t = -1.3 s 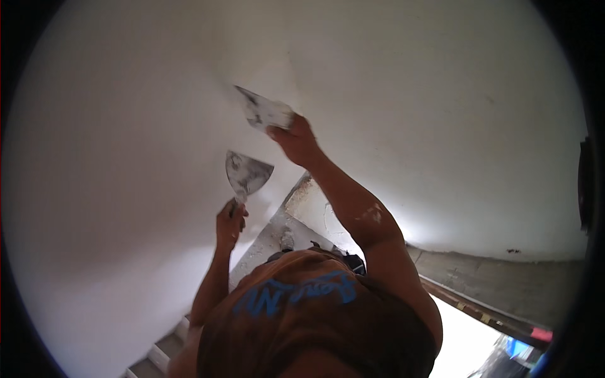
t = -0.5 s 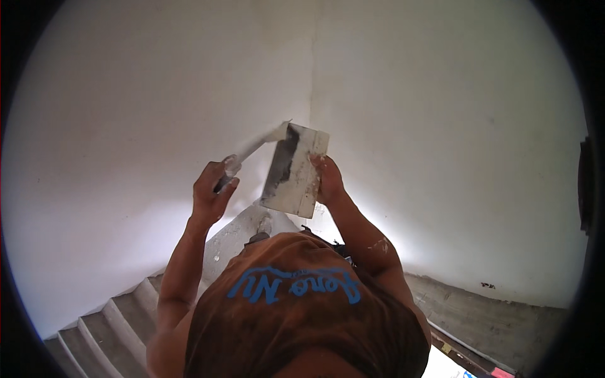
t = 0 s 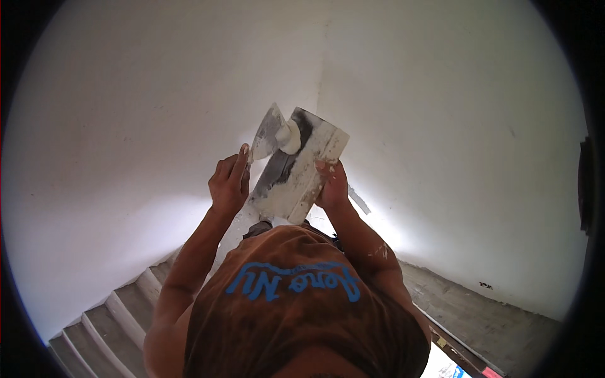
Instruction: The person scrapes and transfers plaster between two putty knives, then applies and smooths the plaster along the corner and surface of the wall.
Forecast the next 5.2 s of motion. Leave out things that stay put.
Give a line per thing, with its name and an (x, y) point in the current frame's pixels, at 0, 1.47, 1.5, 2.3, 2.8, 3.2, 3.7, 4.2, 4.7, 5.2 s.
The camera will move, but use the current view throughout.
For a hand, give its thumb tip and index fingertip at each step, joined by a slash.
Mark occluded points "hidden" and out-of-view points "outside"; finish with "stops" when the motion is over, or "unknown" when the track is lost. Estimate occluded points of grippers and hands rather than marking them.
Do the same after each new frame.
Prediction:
wide putty knife with blue handle: (266, 140) (247, 189) (247, 189) (235, 184) (238, 184) (238, 176) (239, 177) (236, 177) (234, 191) (234, 184)
rectangular plastering trowel: (300, 166) (326, 24) (323, 24) (331, 30) (299, 44) (332, 14) outside (321, 48) (329, 47) (333, 35)
left hand: (247, 170)/(248, 149) (229, 202)/(237, 214) (229, 201)/(237, 213) (220, 198)/(228, 211) (221, 198)/(228, 210) (223, 193)/(228, 204) (225, 197)/(231, 206) (221, 195)/(225, 206) (220, 207)/(224, 218) (220, 201)/(222, 210)
right hand: (317, 162)/(311, 150) (309, 44)/(330, 25) (309, 44)/(329, 24) (322, 51)/(334, 32) (293, 63)/(303, 39) (324, 32)/(335, 16) (326, 15)/(339, 3) (309, 67)/(324, 46) (317, 61)/(333, 40) (321, 53)/(334, 36)

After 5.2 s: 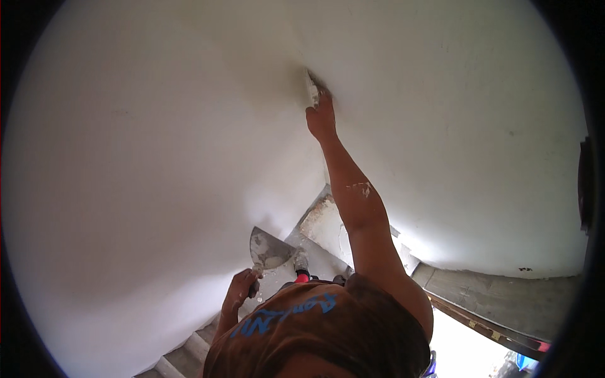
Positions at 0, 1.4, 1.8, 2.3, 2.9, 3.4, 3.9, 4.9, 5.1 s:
wide putty knife with blue handle: (266, 254) (264, 254) (263, 255) (268, 254) (259, 251) (303, 247) (313, 219) (320, 213) (334, 212)
rectangular plastering trowel: (314, 89) (275, 42) (303, 150) (305, 97) (266, 133) (368, 256) (362, 227) (376, 210) (372, 208)
left hand: (256, 272)/(260, 279) (255, 272)/(260, 280) (252, 271)/(255, 280) (255, 269)/(258, 278) (251, 265)/(254, 275) (300, 257)/(299, 265) (309, 230)/(308, 233) (316, 223)/(314, 228) (328, 221)/(327, 227)
right hand: (309, 110)/(315, 89) (281, 61)/(256, 43) (306, 161)/(297, 143) (300, 114)/(310, 92) (277, 152)/(280, 133) (367, 260)/(366, 253) (360, 229)/(358, 222) (381, 214)/(380, 207) (372, 215)/(373, 208)

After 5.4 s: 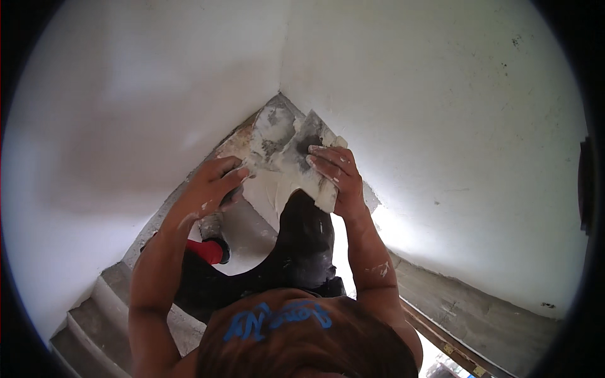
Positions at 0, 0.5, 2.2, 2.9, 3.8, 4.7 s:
wide putty knife with blue handle: (265, 142) (191, 119) (192, 124) (181, 116) (205, 116) (185, 90)
rectangular plastering trowel: (312, 159) (258, 153) (226, 147) outside hidden outside
left hand: (246, 170)/(244, 182) (184, 159)/(191, 163) (161, 160)/(161, 129) (159, 153)/(158, 129) (177, 157)/(179, 134) (163, 134)/(172, 131)
right hand: (312, 181)/(312, 159) (268, 146)/(269, 139) (246, 125)/(235, 122) outside unknown

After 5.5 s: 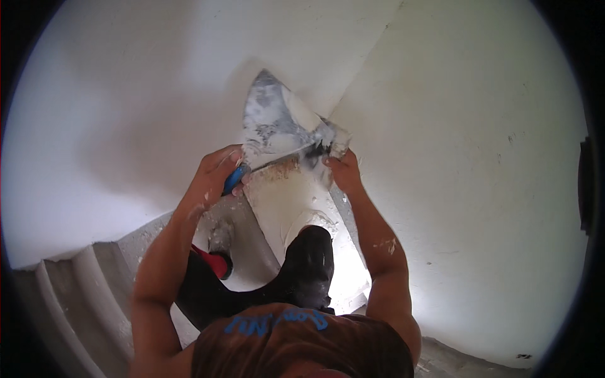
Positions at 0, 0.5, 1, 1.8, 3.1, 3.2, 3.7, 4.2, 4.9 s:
wide putty knife with blue handle: (269, 128) (254, 135) (256, 156) (271, 167) (269, 164) (274, 165) (275, 171) (271, 174) (263, 144)
rectangular plastering trowel: (312, 151) (358, 109) outside hidden (421, 2) outside outside outside (299, 173)
left hand: (240, 157)/(249, 164) (231, 160)/(232, 145) (235, 172)/(236, 158) (252, 185)/(254, 170) (249, 185)/(249, 170) (251, 182)/(251, 168) (257, 190)/(256, 177) (252, 188)/(252, 175) (246, 173)/(245, 185)
right hand: (323, 159)/(322, 143) (376, 106)/(373, 93) outside unknown

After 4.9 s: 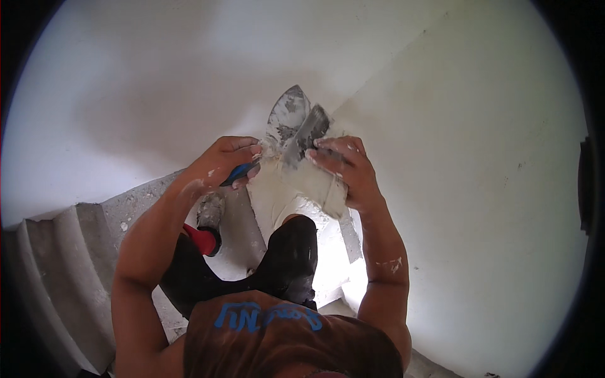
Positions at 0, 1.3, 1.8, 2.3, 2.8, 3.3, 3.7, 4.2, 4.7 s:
wide putty knife with blue handle: (283, 123) (273, 138) (278, 138) (272, 135) (272, 138) (276, 133) (275, 137) (254, 154) (251, 151)
rectangular plastering trowel: (317, 161) (463, 20) (477, 18) (501, 9) hidden outside (336, 169) (322, 239) (309, 231)
left hand: (259, 151)/(256, 163) (244, 158)/(249, 136) (249, 160)/(253, 140) (244, 159)/(247, 138) (243, 161)/(248, 140) (241, 159)/(245, 139) (244, 165)/(244, 148) (226, 182)/(224, 167) (229, 174)/(223, 160)
right hand: (318, 183)/(316, 152) (459, 10)/(459, 12) (476, 8)/(475, 8) outside/(501, 2) unknown

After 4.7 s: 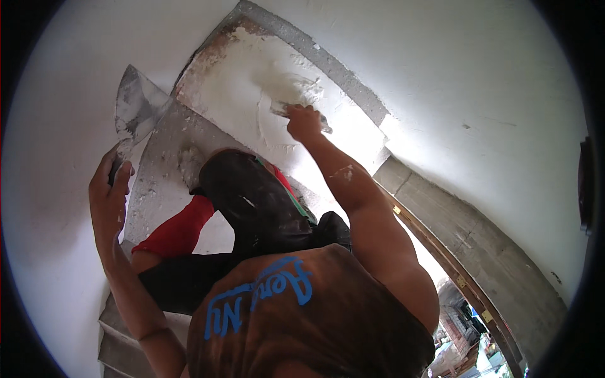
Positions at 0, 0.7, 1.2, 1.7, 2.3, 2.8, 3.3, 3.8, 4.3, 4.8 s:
wide putty knife with blue handle: (135, 113) (149, 107) (171, 92) (247, 85) (213, 70) (154, 75) (119, 88) (102, 77) (98, 94) (120, 26)
rectangular plastering trowel: (301, 116) (285, 120) (331, 129) (403, 94) (305, 70) (232, 97) hidden hidden hidden hidden
left hand: (127, 164)/(122, 150) (138, 161)/(133, 143) (152, 141)/(149, 126) (215, 113)/(217, 115) (158, 139)/(179, 130) (129, 135)/(113, 108) (116, 141)/(105, 117) (102, 132)/(92, 109) (102, 153)/(90, 132) (103, 90)/(122, 79)
right hand: (296, 119)/(291, 112) (275, 138)/(270, 134) (343, 135)/(332, 126) (394, 120)/(405, 97) (314, 89)/(313, 61) (287, 52)/(255, 38) unknown

